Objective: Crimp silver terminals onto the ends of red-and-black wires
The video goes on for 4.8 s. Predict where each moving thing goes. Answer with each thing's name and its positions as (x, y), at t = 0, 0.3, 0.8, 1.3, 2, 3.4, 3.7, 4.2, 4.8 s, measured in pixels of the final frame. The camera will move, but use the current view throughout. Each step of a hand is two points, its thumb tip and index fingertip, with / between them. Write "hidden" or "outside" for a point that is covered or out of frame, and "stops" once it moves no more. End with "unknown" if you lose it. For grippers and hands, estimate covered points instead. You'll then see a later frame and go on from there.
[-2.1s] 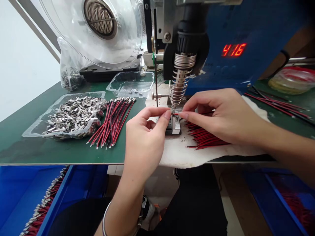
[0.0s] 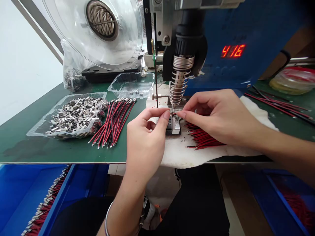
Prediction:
left hand: (172, 111)/(169, 114) (172, 111)/(169, 114) (173, 113)/(170, 114) (173, 113)/(171, 113) (171, 112)/(171, 115) (172, 112)/(168, 119) (171, 113)/(168, 119) (166, 104)/(158, 118) (158, 106)/(158, 125)
right hand: (168, 116)/(183, 120) (167, 117)/(183, 120) (167, 117)/(182, 120) (168, 117)/(182, 120) (173, 115)/(183, 118) (183, 113)/(179, 121) stops

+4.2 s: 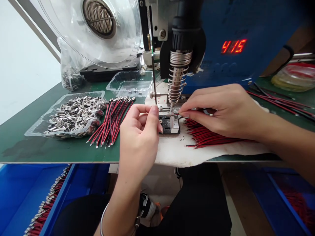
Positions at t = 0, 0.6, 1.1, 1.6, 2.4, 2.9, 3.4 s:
left hand: (164, 103)/(157, 117) (156, 105)/(156, 124) (154, 106)/(156, 125) (155, 105)/(156, 125) (156, 105)/(158, 124) (157, 105)/(158, 125) (153, 106)/(156, 125)

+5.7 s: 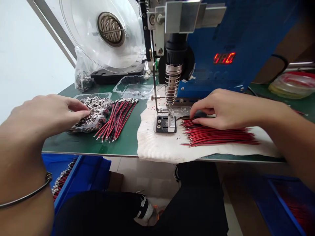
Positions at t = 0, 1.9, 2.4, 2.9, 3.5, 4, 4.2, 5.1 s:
red-and-black wire: hidden (202, 119) (199, 113) (195, 113) stops
small silver terminal: hidden hidden (170, 185) (155, 99) (158, 107) (168, 112) stops
right hand: (195, 121)/(192, 122) (189, 124)/(188, 127) (182, 117)/(182, 119) (174, 114)/(178, 117) stops

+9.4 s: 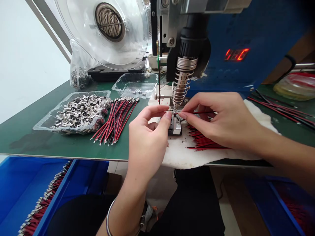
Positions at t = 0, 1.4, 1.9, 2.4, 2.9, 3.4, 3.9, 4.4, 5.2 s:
red-and-black wire: (204, 113) (205, 113) (205, 114) (204, 114) (204, 113) (204, 113) (203, 113) (205, 113) (214, 129)
small silver terminal: (174, 113) (175, 114) (175, 116) (174, 116) (175, 116) (175, 116) (174, 115) (173, 115) (180, 125)
left hand: (171, 111)/(171, 112) (174, 110)/(171, 119) (158, 101)/(161, 124) (159, 102)/(161, 124) (161, 104)/(162, 125) (162, 104)/(161, 126) (160, 100)/(159, 125) (159, 100)/(160, 125) (212, 136)/(214, 162)
right hand: (181, 114)/(185, 119) (184, 114)/(180, 121) (185, 113)/(181, 119) (185, 114)/(181, 120) (186, 113)/(181, 119) (185, 114)/(180, 121) (186, 114)/(181, 121) (185, 114)/(185, 120) (188, 126)/(207, 136)

